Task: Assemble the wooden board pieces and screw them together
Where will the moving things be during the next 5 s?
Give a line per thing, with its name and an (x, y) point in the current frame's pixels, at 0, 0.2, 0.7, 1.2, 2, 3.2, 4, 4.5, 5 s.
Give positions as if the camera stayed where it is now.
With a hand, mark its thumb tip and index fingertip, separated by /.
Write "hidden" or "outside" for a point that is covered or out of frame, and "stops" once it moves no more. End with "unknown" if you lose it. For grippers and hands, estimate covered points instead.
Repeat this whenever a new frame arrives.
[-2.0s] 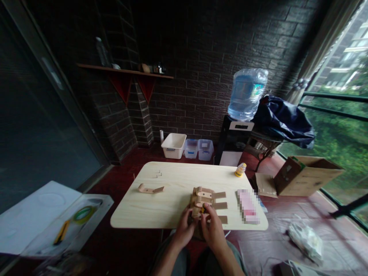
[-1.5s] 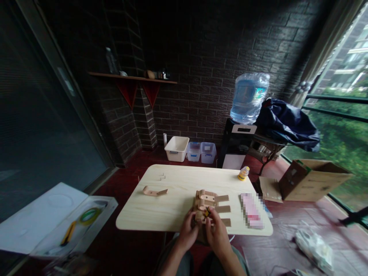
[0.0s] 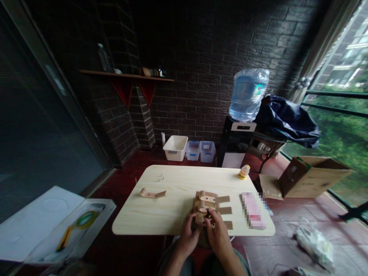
left hand: (202, 223)/(200, 216) (203, 223)/(200, 216) (203, 224)/(200, 216) (203, 224)/(200, 217) (205, 225)/(202, 219) (205, 227)/(203, 220) (204, 227)/(203, 221) stops

